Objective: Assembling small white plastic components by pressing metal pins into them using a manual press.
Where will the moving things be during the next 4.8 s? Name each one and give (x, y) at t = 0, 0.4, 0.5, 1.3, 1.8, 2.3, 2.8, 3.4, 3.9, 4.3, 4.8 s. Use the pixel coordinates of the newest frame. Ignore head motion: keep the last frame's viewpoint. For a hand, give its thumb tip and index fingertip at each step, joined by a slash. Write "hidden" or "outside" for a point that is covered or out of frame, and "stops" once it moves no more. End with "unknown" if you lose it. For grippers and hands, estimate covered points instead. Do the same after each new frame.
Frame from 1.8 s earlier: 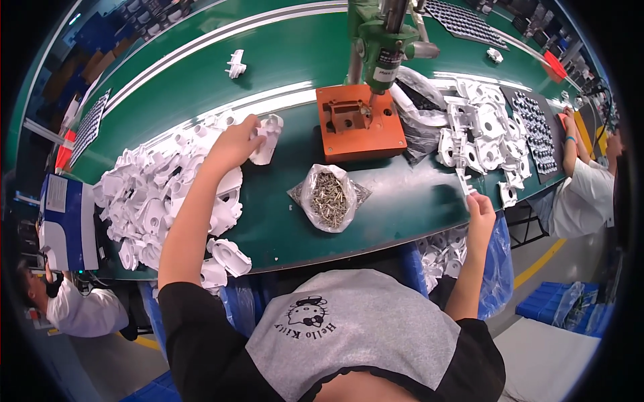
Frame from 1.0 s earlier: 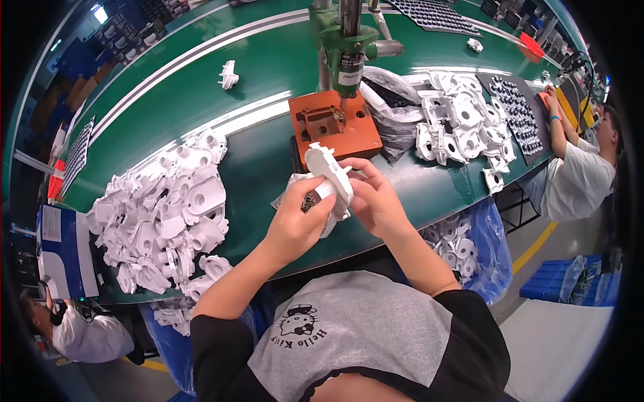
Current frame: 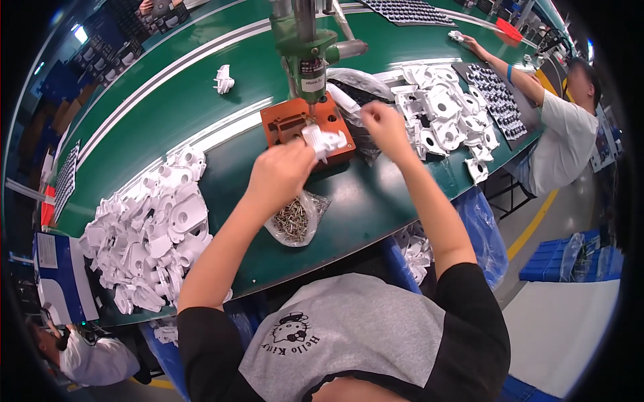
white plastic housing with tube: (321, 140) (299, 120) (299, 122) (279, 133) (279, 138) (275, 142) (271, 141) (272, 139) (273, 135) (276, 130) (277, 130)
white plastic cover plate: (326, 146) (306, 126) (306, 128) (287, 138) (287, 143) (286, 146) (282, 145) (282, 145) (282, 141) (287, 135) (288, 135)
metal press lever: (343, 22) (343, 22) (343, 22) hidden hidden hidden hidden hidden hidden outside (385, 97)
left hand: (308, 163)/(304, 157) (303, 138)/(299, 133) (301, 138)/(298, 134) (299, 145)/(297, 136) (298, 142)/(300, 130) (297, 142)/(299, 134) (295, 142)/(297, 131) (296, 142)/(298, 134) (297, 142)/(299, 134) (300, 144)/(299, 138) (293, 148)/(293, 141)
right hand: (362, 115)/(361, 115) (368, 96)/(369, 97) (371, 92)/(373, 91) (319, 121)/(319, 116) (320, 129)/(317, 118) (299, 233)/(296, 228) (306, 171)/(305, 165) (318, 115)/(323, 113) (328, 139)/(323, 121) outside (448, 203)/(438, 195)

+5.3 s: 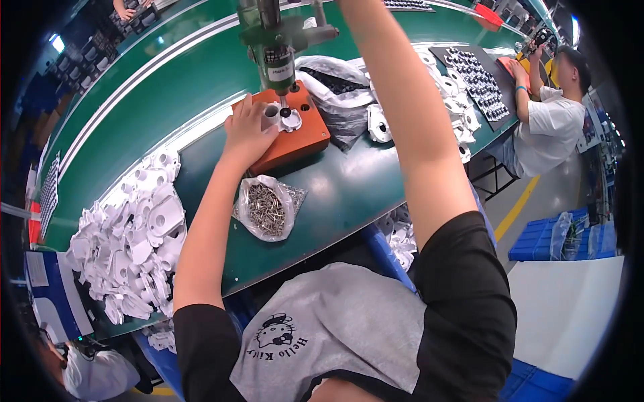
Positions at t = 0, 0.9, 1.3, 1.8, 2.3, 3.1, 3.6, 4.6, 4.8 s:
white plastic housing with tube: (274, 115) (172, 81) (172, 81) (172, 81) (172, 81) (172, 81) (172, 81) hidden hidden
white plastic cover plate: (283, 123) (178, 83) (178, 83) (178, 83) (178, 83) (178, 83) (178, 83) hidden hidden
white plastic housing with tube: (166, 216) (166, 216) (166, 216) (171, 213) (167, 201) (239, 224) (250, 218) (269, 144) (264, 146)
white plastic cover plate: hidden hidden hidden (424, 79) (346, 111) (263, 221) (270, 214) (287, 147) (283, 150)
left hand: (272, 125)/(260, 102) (182, 176)/(181, 172) (224, 105)/(218, 95) (171, 215)/(163, 198) (162, 191)/(160, 186) (237, 161)/(261, 165) (221, 170)/(256, 179) (293, 168)/(271, 160) (296, 169)/(269, 156)
right hand: outside (416, 100)/(417, 87) (420, 95)/(421, 93) (431, 79)/(436, 74) (366, 98)/(364, 83) (237, 206)/(235, 193) (246, 192)/(251, 186) (292, 119)/(279, 138) (289, 119)/(277, 139)

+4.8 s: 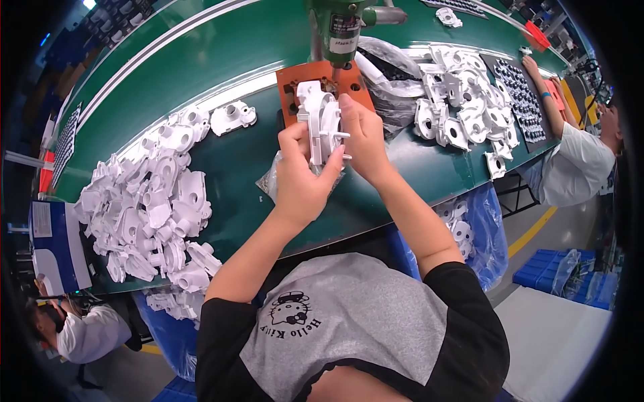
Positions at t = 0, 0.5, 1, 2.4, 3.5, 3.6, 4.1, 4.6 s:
white plastic housing with tube: (315, 119) (320, 126) (321, 94) stops
white plastic cover plate: (331, 127) (336, 135) (330, 99) stops
left hand: (343, 150)/(315, 131) (329, 160)/(321, 154) (314, 122)/(307, 118) (338, 132)/(317, 100) (315, 108)/(313, 96) stops
right hand: (343, 96)/(325, 114) (346, 95)/(316, 110) (387, 67)/(386, 64) (339, 83)/(341, 83) (311, 178)/(306, 172) (308, 181)/(304, 175) (313, 178)/(307, 172) (312, 180)/(311, 174)

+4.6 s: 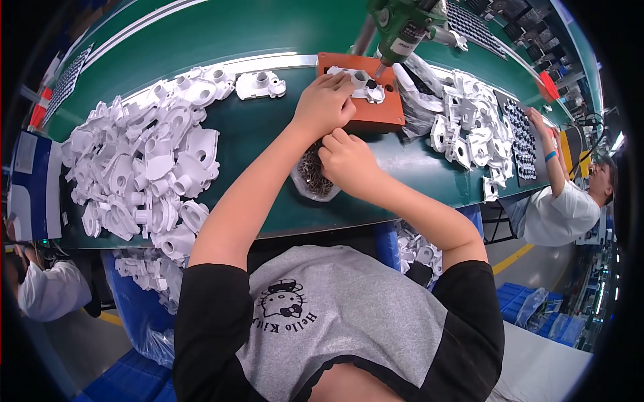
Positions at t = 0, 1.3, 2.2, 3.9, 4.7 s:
left hand: (346, 96)/(348, 85) (348, 100)/(352, 87) (347, 100)/(349, 91) (365, 104)/(365, 95) (344, 93)/(348, 68)
right hand: (327, 165)/(329, 158) (378, 80)/(379, 82) (375, 83)/(377, 80) unknown

